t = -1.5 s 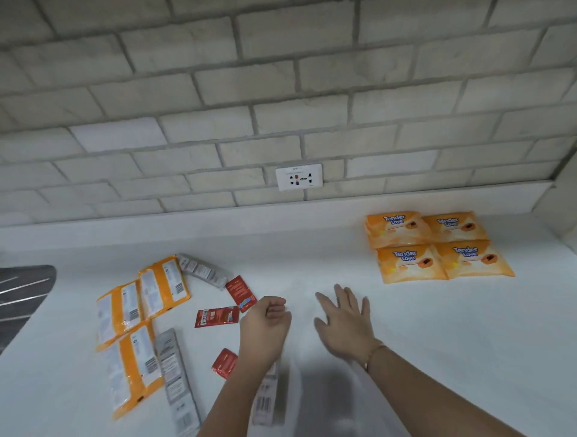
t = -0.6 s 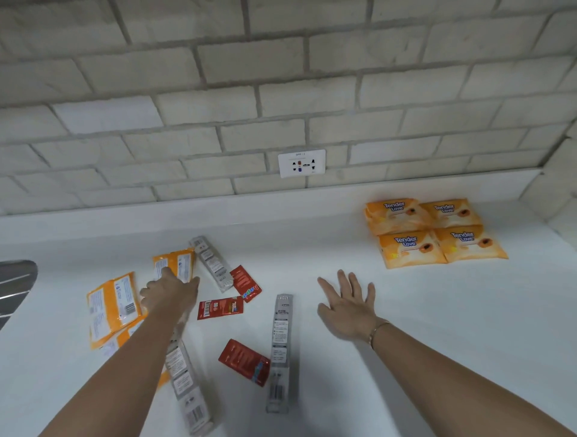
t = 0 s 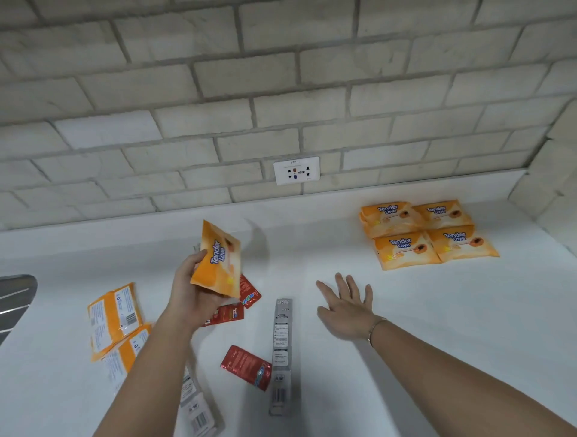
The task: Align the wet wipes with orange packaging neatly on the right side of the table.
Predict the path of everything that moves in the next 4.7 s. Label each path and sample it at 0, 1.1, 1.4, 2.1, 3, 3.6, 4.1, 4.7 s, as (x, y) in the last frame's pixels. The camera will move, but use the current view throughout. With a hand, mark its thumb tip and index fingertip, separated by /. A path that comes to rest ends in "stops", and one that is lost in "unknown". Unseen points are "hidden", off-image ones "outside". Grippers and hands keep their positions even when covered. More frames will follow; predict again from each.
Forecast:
orange wet wipes pack: (218, 260) (424, 245) (457, 223) (446, 211) stops
orange wet wipes pack: (124, 357) (124, 357) (124, 357) (124, 357) (124, 357) (124, 357) (135, 350) (168, 340)
left hand: (208, 253)/(229, 252) (406, 267)/(415, 257) (440, 238)/(430, 225) (461, 236)/(442, 229) (384, 228)/(387, 225) (234, 302)/(242, 297) (160, 343)/(125, 355) (165, 319)/(164, 320)
right hand: (323, 307)/(320, 280) (446, 252)/(453, 243) (479, 235)/(485, 226) (469, 231)/(458, 220) (417, 230)/(409, 222) (292, 281)/(285, 270) (283, 300)/(289, 306) (280, 301)/(279, 291)

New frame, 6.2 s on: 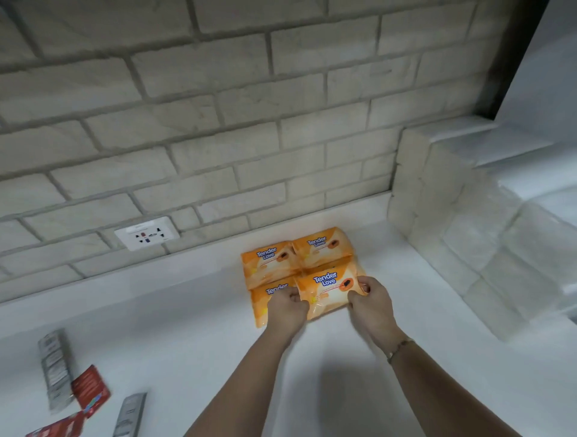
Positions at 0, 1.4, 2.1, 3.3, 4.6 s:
orange wet wipes pack: (330, 286) (336, 272) stops
orange wet wipes pack: outside outside outside (102, 375) (280, 293)
left hand: (300, 313)/(305, 311) (235, 330)/(236, 315) outside (6, 400)/(65, 391) (266, 306)/(253, 295)
right hand: (354, 297)/(353, 283) (270, 335)/(279, 303) (144, 397)/(143, 375) (97, 382)/(101, 374) (301, 313)/(311, 310)

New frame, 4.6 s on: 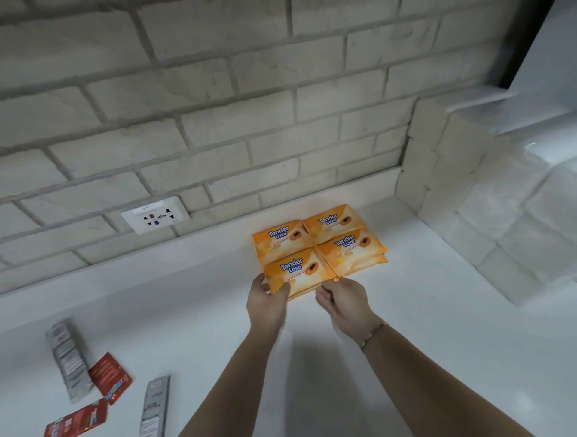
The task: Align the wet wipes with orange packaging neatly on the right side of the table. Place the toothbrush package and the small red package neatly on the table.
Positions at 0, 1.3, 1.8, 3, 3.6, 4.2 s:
green toothbrush package: (154, 408) (154, 408) (154, 408) outside outside (130, 422)
left hand: (287, 284)/(271, 273) (282, 292)/(270, 271) (222, 319)/(222, 309) (122, 415)/(120, 416) (158, 424)/(155, 407) (136, 401)/(148, 385)
right hand: (322, 289)/(333, 285) (332, 291)/(335, 278) (273, 294)/(271, 282) (145, 414)/(159, 377) (159, 397)/(169, 382) (150, 358)/(159, 339)

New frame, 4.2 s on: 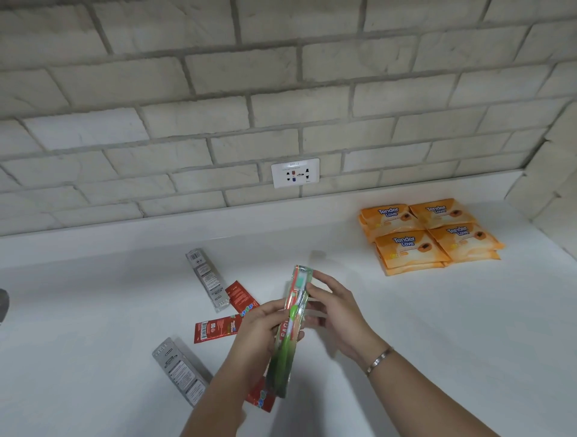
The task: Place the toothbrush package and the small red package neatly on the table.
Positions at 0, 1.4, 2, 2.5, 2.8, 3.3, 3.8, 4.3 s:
green toothbrush package: (289, 331) (296, 284) (291, 239) (289, 231) stops
small red sachet: (242, 299) (242, 299) (242, 299) (242, 299) (242, 299) (232, 294) (219, 330) (214, 329)
left hand: (292, 317)/(298, 307) (298, 304)/(287, 287) (289, 259)/(280, 240) (288, 251)/(279, 232) (286, 253)/(278, 234) (251, 310)/(250, 295) (240, 343)/(236, 329) (204, 306)/(200, 294)
right hand: (304, 285)/(305, 274) (313, 296)/(317, 275) (307, 252)/(310, 234) (304, 247)/(306, 228) (304, 246)/(304, 230) (287, 277)/(286, 263) (288, 329)/(289, 303) (288, 331)/(289, 304)

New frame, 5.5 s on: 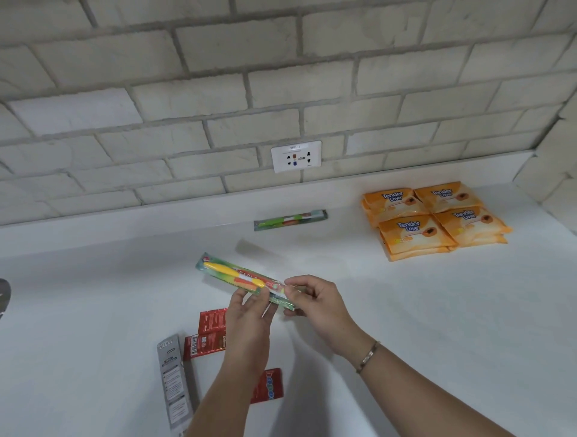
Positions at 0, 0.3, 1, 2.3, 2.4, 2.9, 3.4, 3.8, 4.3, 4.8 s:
yellow toothbrush package: (251, 280) (283, 288) (294, 287) (290, 230) stops
blue toothbrush package: (175, 387) (175, 387) (175, 387) (175, 387) (175, 387) (175, 387) (186, 427) (163, 425) (249, 367) (277, 354)
left hand: (267, 290)/(261, 280) (243, 286)/(227, 279) (295, 313)/(284, 301) (281, 251)/(267, 239) (280, 253)/(267, 240) (256, 282)/(251, 276) (198, 364)/(178, 355) (175, 377)/(163, 352) (237, 323)/(229, 305) (286, 311)/(291, 291)
right hand: (288, 288)/(284, 288) (322, 285)/(316, 284) (326, 302)/(324, 284) (310, 241)/(312, 225) (309, 239)/(310, 224) (321, 304)/(320, 281) (330, 316)/(327, 290) (333, 320)/(329, 294) (287, 331)/(280, 325) (294, 292)/(302, 262)

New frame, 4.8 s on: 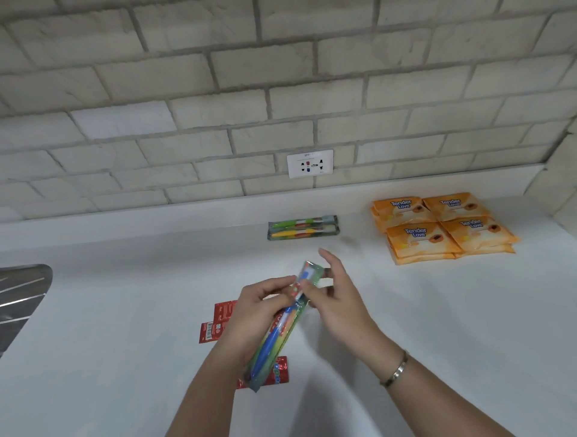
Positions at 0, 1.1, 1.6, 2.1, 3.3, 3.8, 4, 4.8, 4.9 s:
blue toothbrush package: (284, 325) (312, 301) (301, 288) (301, 247) (301, 241) stops
small red sachet: (212, 332) (212, 332) (212, 332) (212, 332) (232, 325) (230, 340) (231, 329) (218, 300) (214, 293)
small red sachet: (270, 371) (270, 371) (270, 371) (270, 371) (270, 371) (265, 358) (275, 336) (275, 328) (275, 328)
left hand: (294, 298)/(299, 280) (306, 296)/(305, 290) (299, 308)/(285, 291) (294, 265)/(284, 255) (220, 324)/(222, 320) (227, 362)/(224, 345) (218, 358)/(222, 343) (205, 296)/(215, 296) (200, 292)/(209, 292)
right hand: (302, 280)/(310, 255) (339, 301)/(335, 292) (328, 298)/(329, 281) (321, 262)/(325, 242) (276, 338)/(274, 332) (271, 358)/(270, 343) (284, 332)/(277, 322) (284, 319)/(272, 311) (285, 319)/(275, 313)

